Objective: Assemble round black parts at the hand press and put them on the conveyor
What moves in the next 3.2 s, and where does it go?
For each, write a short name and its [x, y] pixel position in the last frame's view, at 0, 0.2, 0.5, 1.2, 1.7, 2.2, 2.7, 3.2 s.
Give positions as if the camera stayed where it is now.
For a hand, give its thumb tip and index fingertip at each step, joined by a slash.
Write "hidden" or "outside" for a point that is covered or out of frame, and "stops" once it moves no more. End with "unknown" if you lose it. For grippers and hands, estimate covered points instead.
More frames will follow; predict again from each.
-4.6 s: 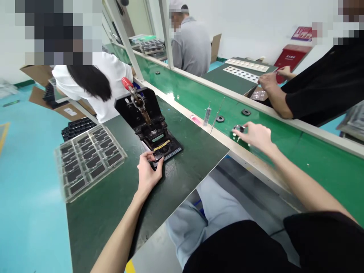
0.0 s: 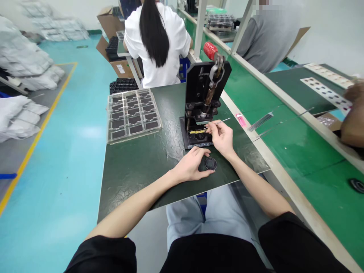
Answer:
thin applicator stick: [219, 123] [214, 125] [211, 126] [212, 126] [214, 124] [218, 123] [224, 150] [220, 155]
right hand: [209, 123]/[206, 130] [206, 125]/[204, 130] [204, 126]/[202, 131] [203, 126]/[201, 133] [206, 124]/[203, 131] [211, 122]/[207, 129] [216, 153]/[216, 159] [214, 156]/[212, 162]

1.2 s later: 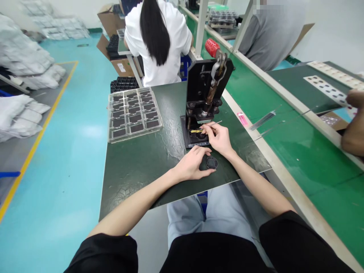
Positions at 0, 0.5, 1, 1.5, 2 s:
thin applicator stick: [212, 125] [215, 123] [219, 122] [225, 150] [221, 154]
right hand: [203, 125]/[201, 132] [206, 123]/[204, 130] [211, 121]/[208, 128] [216, 153]/[216, 159] [215, 156]/[212, 161]

